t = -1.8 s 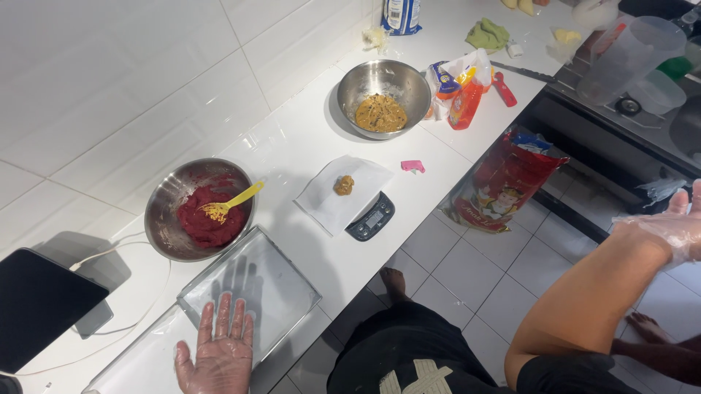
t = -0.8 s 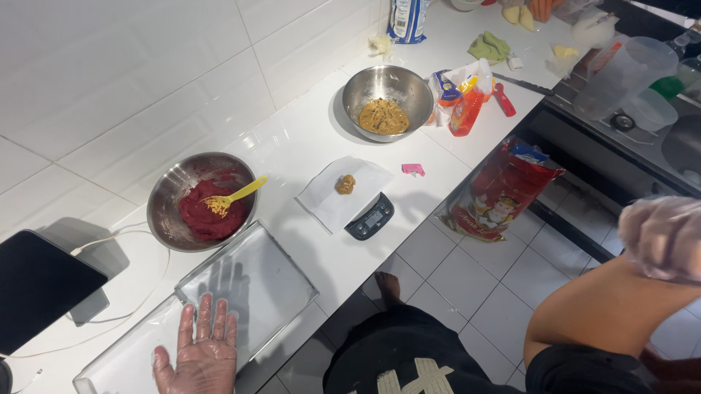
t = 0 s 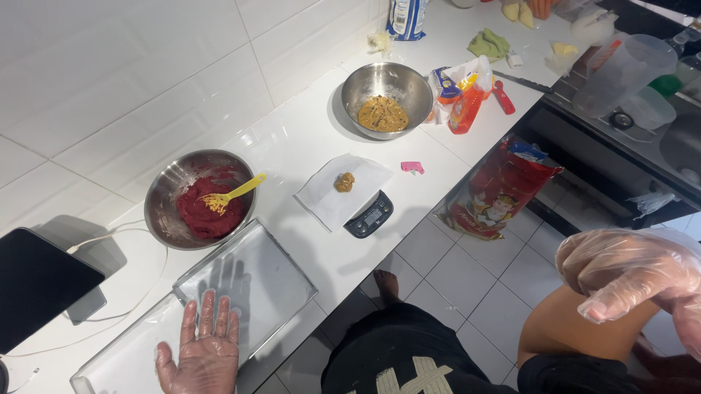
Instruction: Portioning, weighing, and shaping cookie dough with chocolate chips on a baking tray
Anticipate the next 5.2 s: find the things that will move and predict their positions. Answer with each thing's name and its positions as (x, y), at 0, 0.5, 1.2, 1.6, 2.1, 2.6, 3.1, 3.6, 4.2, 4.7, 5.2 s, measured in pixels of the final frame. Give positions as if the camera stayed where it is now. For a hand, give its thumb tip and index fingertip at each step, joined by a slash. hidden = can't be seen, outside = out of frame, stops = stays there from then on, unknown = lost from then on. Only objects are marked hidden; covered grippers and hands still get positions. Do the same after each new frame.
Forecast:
left hand: (162, 345)/(193, 303) (163, 342)/(193, 302) (162, 344)/(193, 302) (172, 331)/(201, 294) (182, 344)/(209, 303) (295, 248)/(311, 234) (296, 257)/(317, 270) (290, 267)/(312, 265) (290, 272)/(311, 267) (287, 269)/(307, 266) (266, 298)/(288, 294)
right hand: outside/(609, 304) outside/(609, 295) outside/(602, 288) (584, 287)/(510, 253) (433, 219)/(435, 206) (403, 168)/(396, 163) (392, 119)/(382, 121) (394, 120)/(384, 129) (392, 104)/(390, 101) (368, 155)/(364, 152) (348, 179)/(348, 179)

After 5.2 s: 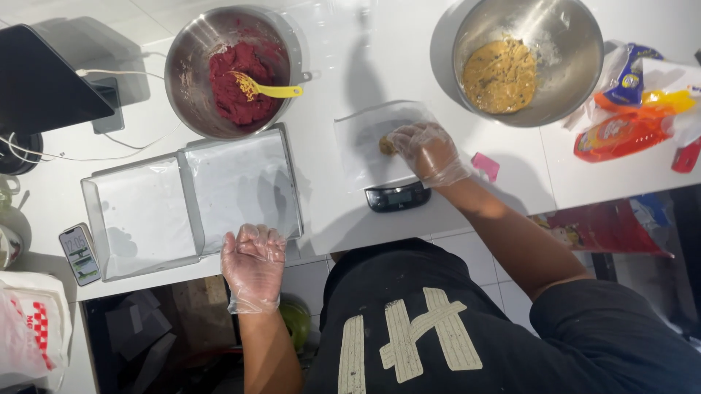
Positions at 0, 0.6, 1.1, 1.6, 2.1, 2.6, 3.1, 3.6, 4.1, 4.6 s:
left hand: (229, 232)/(249, 242) (206, 200)/(225, 215) (225, 189)/(241, 201) (235, 202)/(233, 225) (250, 210)/(248, 230) (253, 204)/(256, 228) (300, 186)/(292, 203) (347, 189)/(336, 153) (337, 164)/(332, 172) (346, 171)/(341, 186)
right hand: (393, 141)/(392, 141) (513, 175)/(515, 169) (534, 214)/(531, 206) (508, 158)/(506, 151) (486, 140)/(482, 145) (486, 146)/(481, 139) (426, 149)/(451, 122) (411, 120)/(427, 77) (356, 146)/(383, 96) (367, 132)/(378, 121)

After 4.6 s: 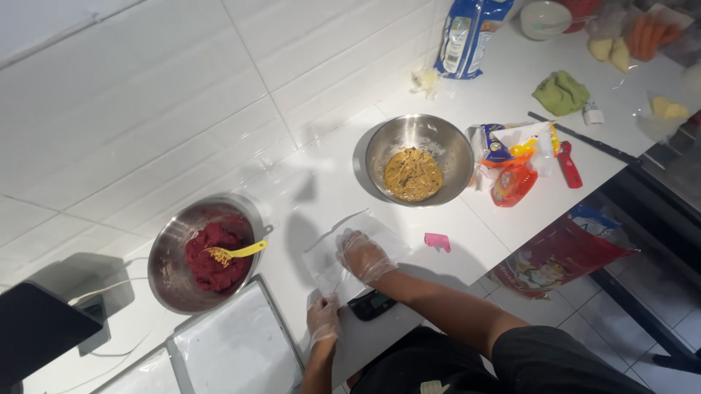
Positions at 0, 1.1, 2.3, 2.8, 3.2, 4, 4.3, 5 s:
chocolate chip cookie dough ball: hidden (396, 309) hidden outside (402, 391) outside outside outside
left hand: (334, 293)/(335, 309) (317, 325)/(330, 304) (433, 380)/(464, 357) outside/(479, 372) (382, 357)/(396, 377) outside outside outside
right hand: (338, 254)/(343, 242) (367, 313)/(380, 312) outside outside outside outside outside outside

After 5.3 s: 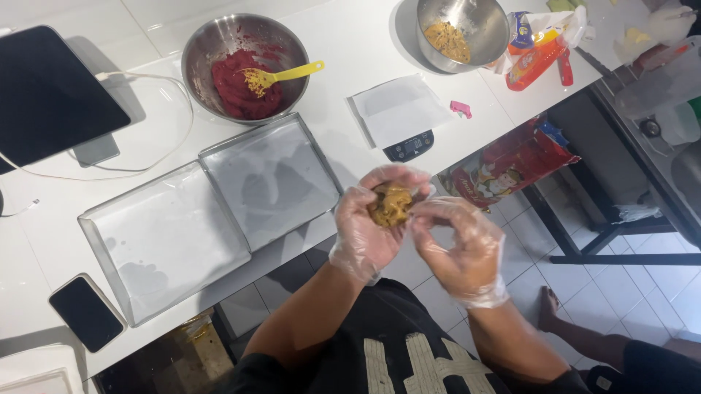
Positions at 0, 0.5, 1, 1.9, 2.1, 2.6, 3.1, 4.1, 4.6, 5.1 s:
chocolate chip cookie dough ball: (390, 205) (389, 218) (386, 212) (382, 219) (385, 213) (391, 217) (398, 222) (397, 220) (396, 224) (400, 226)
left hand: (376, 195)/(404, 174) (382, 187)/(385, 198) (381, 206)/(379, 192) (373, 209)/(387, 195) (371, 200)/(393, 183) (367, 173)/(420, 168) (361, 173)/(419, 177) (391, 212)/(426, 174) (386, 223)/(417, 183) (386, 223)/(423, 182)
right hand: (409, 220)/(415, 212) (383, 226)/(392, 206) (399, 218)/(403, 212) (394, 217)/(395, 216) (404, 213)/(406, 204) (366, 236)/(369, 212) (372, 249)/(382, 204) (430, 230)/(440, 213) (409, 229)/(413, 220) (417, 230)/(419, 223)

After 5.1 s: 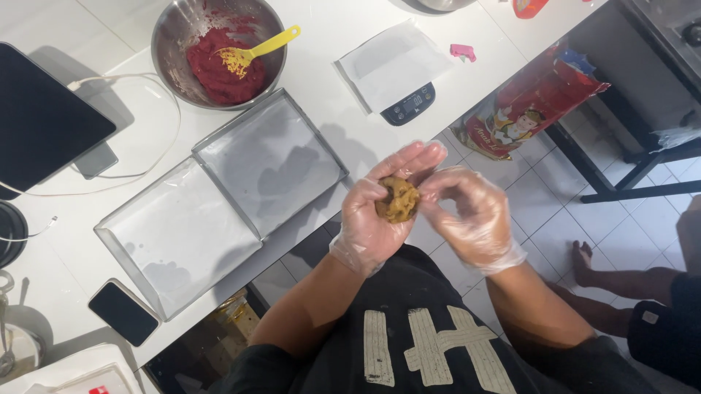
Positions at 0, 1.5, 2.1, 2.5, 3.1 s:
chocolate chip cookie dough ball: (398, 199) (386, 205) (385, 221) (408, 204) (439, 138)
left hand: (384, 196)/(418, 146) (369, 203)/(394, 150) (324, 180)/(401, 159) (364, 143)/(424, 135) (384, 109)/(437, 82)
right hand: (416, 200)/(417, 194) (399, 222)/(403, 186) (368, 272)/(373, 199) (372, 223)/(378, 191) (465, 173)/(432, 120)

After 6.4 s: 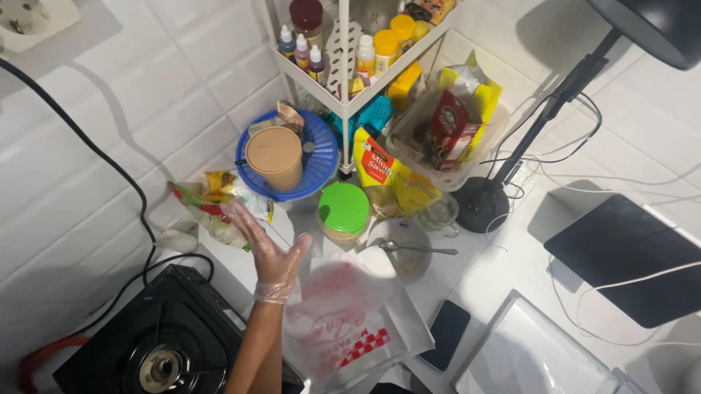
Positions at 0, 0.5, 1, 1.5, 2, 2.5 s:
brown paper cup: (276, 158) (276, 158) (276, 158) (290, 154) (305, 148) (308, 149)
left hand: (313, 235)/(236, 203) (252, 197)/(239, 191) (253, 175)/(245, 179) (249, 166)/(244, 172) (256, 172)/(263, 172) (245, 168)/(249, 167)

